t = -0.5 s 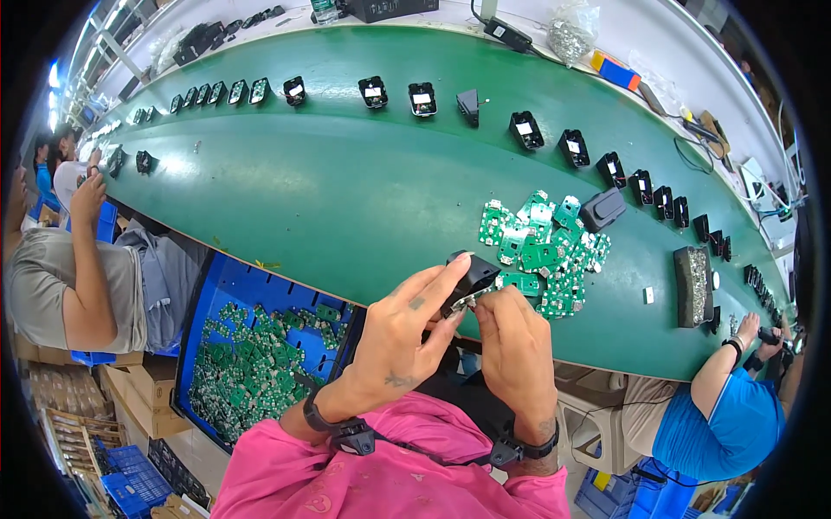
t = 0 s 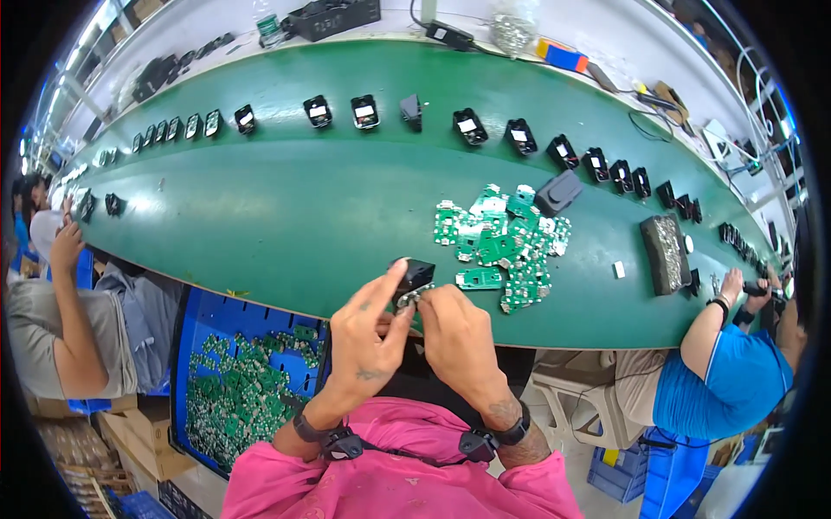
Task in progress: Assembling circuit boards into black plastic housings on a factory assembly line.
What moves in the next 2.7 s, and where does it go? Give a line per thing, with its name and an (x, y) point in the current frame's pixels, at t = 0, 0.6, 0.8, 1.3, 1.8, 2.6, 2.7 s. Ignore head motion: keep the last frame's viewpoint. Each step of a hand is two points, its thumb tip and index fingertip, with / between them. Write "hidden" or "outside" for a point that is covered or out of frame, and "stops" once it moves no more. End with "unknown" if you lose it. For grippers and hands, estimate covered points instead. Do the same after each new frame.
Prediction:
black plastic housing: (414, 279) (431, 310) (440, 343) (422, 333) (413, 331) (432, 326) (432, 326)
green circuit board: (414, 297) (428, 314) (443, 345) (429, 354) (437, 355) (438, 331) (439, 329)
left hand: (406, 310)/(400, 263) (391, 293)/(421, 273) (415, 317)/(448, 299) (419, 327)/(429, 299) (397, 358)/(416, 299) (419, 337)/(429, 291) (419, 336)/(429, 291)
right hand: (423, 307)/(425, 305) (452, 316)/(455, 324) (462, 335)/(466, 342) (451, 342)/(446, 345) (448, 328)/(441, 351) (449, 328)/(450, 333) (448, 327)/(449, 331)

